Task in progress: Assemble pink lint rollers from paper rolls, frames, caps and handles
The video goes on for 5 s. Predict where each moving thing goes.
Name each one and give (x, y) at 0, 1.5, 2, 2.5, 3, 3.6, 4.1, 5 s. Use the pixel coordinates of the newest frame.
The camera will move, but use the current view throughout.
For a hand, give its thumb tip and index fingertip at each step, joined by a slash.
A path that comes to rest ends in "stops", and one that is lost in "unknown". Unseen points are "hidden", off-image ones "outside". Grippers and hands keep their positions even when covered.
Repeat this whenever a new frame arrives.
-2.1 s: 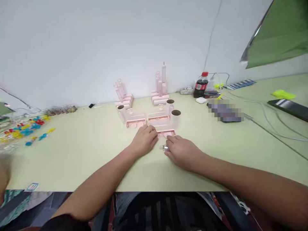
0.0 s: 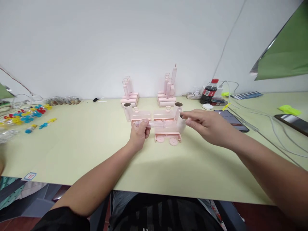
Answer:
translucent pink handle tube: (142, 124) (192, 130) (189, 127) (187, 127) (185, 127) stops
pink handle cap with loop: (184, 119) (168, 121) stops
left hand: (148, 118)/(147, 130) (181, 168)/(180, 152) (183, 166)/(176, 145) (184, 165)/(176, 143) (183, 165)/(177, 144) (182, 165)/(177, 145) (181, 165)/(176, 146) (181, 167)/(176, 148)
right hand: (187, 120)/(180, 114) (189, 133)/(196, 137) (184, 134)/(191, 138) (183, 135)/(187, 139) (181, 134)/(184, 138) (184, 137)/(184, 138) stops

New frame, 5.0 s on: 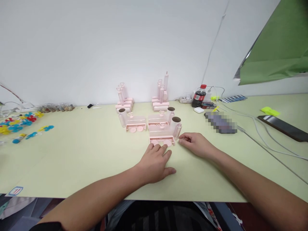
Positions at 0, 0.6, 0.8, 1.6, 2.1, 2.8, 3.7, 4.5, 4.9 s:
white paper roll: hidden hidden hidden hidden (138, 96) (102, 110) (112, 113) (115, 114) (116, 114)
pink roller frame: hidden hidden hidden hidden (131, 98) (96, 112) (108, 115) (110, 116) (112, 116)
translucent pink handle tube: hidden hidden hidden (120, 93) (108, 87) (80, 121) (91, 120) stops
pink handle cap with loop: hidden hidden hidden hidden (93, 82) (70, 126) (79, 123) (80, 123) (82, 123)
translucent roller cover: hidden hidden hidden hidden (144, 101) (130, 133) (134, 131) stops
left hand: (176, 171)/(171, 152) (175, 171)/(172, 152) (176, 170)/(174, 151) (124, 100)/(120, 98) (115, 84)/(114, 92) (88, 108)/(94, 119) (99, 110)/(104, 119) (102, 111)/(106, 120) (103, 111)/(107, 120)
right hand: (179, 141)/(179, 143) (179, 141)/(179, 143) (179, 141)/(179, 143) (180, 142)/(181, 145) (164, 132)/(162, 114) (131, 138)/(131, 126) (133, 137)/(135, 130) (134, 137)/(136, 130) (133, 135)/(133, 127)

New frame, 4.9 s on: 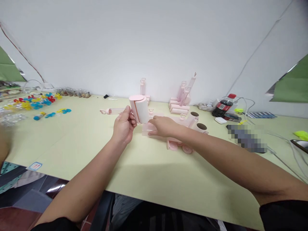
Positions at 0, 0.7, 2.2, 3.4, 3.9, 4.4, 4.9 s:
white paper roll: (141, 109) (190, 139) (201, 141) (176, 155) (174, 154) (174, 154) (174, 150)
pink roller frame: (135, 110) (180, 139) (159, 150) (130, 131) stops
translucent pink handle tube: (117, 111) (169, 137) (141, 161) (119, 128) stops
pink handle cap with loop: (106, 112) hidden (137, 169) (111, 126) stops
translucent roller cover: (149, 129) hidden (157, 129) stops
round pink end cap: hidden hidden hidden (166, 148) (162, 149) (160, 150) (159, 144)
left hand: (129, 104)/(130, 113) (182, 142)/(171, 142) (148, 152)/(151, 149) (169, 154)/(176, 148) (161, 152)/(165, 145) (160, 154)/(166, 147) (158, 147)/(164, 142)
right hand: (149, 133)/(150, 125) (179, 146)/(181, 146) (190, 148)/(189, 147) (170, 165)/(167, 155) (171, 164)/(168, 152) (172, 164)/(169, 152) (179, 151)/(172, 144)

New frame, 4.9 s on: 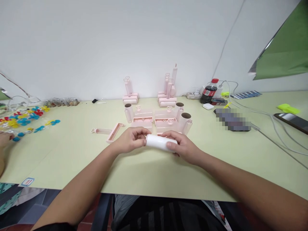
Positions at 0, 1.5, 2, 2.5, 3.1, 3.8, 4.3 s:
white paper roll: (161, 143) (157, 136) (169, 131) stops
round pink end cap: (146, 140) (141, 133) (141, 138) (142, 139) hidden hidden hidden
round pink end cap: hidden (174, 146) (172, 149) (169, 148) (168, 149) (153, 138) (149, 144)
left hand: (146, 143)/(151, 137) (148, 131)/(146, 129) (147, 131)/(146, 128) (142, 147)/(145, 142) (166, 155)/(165, 155) (148, 142)/(148, 145) (147, 145)/(145, 149)
right hand: (165, 143)/(160, 138) (175, 144)/(162, 131) (165, 136)/(159, 136) (167, 135)/(160, 133) (166, 138)/(160, 138) (167, 136)/(158, 135) (168, 136)/(159, 137)

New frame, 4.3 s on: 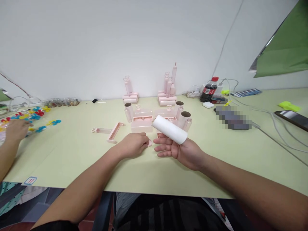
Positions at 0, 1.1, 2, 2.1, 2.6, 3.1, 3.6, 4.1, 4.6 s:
white paper roll: (170, 130) (119, 117) (124, 121) stops
pink roller frame: (115, 132) (115, 132) (115, 132) (115, 132) (87, 109) (155, 149) (160, 145) (155, 148) (129, 127)
translucent pink handle tube: (104, 131) hidden hidden (105, 133) (91, 121) (144, 145) (133, 130) (128, 138) (116, 132)
left hand: (147, 144)/(145, 148) (122, 113)/(118, 111) (109, 128)/(112, 124) (111, 134)/(114, 131) (100, 121)/(97, 120) (153, 151)/(159, 157) (139, 132)/(142, 129) (135, 152)/(144, 132) (126, 137)/(122, 140)
right hand: (168, 135)/(159, 136) (157, 152)/(150, 154) (156, 157)/(151, 156) (156, 157)/(151, 157) (156, 158)/(151, 158) (159, 147)/(156, 161) (161, 154)/(167, 156) (160, 150)/(169, 156) (162, 132)/(162, 137)

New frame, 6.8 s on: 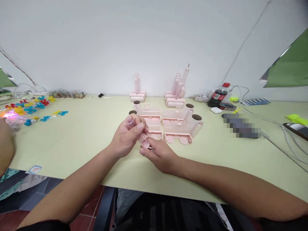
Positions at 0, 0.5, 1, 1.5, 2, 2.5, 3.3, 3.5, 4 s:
translucent pink handle tube: (136, 130) (124, 125) (127, 121) (131, 125) stops
pink handle cap with loop: (146, 145) (145, 166) (151, 133) (143, 118) (145, 119) (145, 119) (145, 119) (145, 119) hidden
white paper roll: (194, 124) (194, 124) (194, 124) (194, 124) (194, 124) (194, 124) (193, 122) (201, 115) (165, 128)
left hand: (144, 124)/(138, 128) (120, 109)/(128, 126) (134, 121)/(127, 127) (136, 129)/(131, 129) (132, 117)/(123, 128) (193, 166)/(191, 123) (181, 144)/(187, 126) (182, 143)/(186, 127) (164, 120)/(165, 120)
right hand: (140, 150)/(146, 152) (142, 169)/(147, 172) (152, 135)/(159, 136) (145, 119)/(147, 120) (162, 145)/(159, 141) (186, 176)/(188, 131) (191, 119)/(196, 107) (202, 114)/(212, 100) (184, 146)/(181, 139)

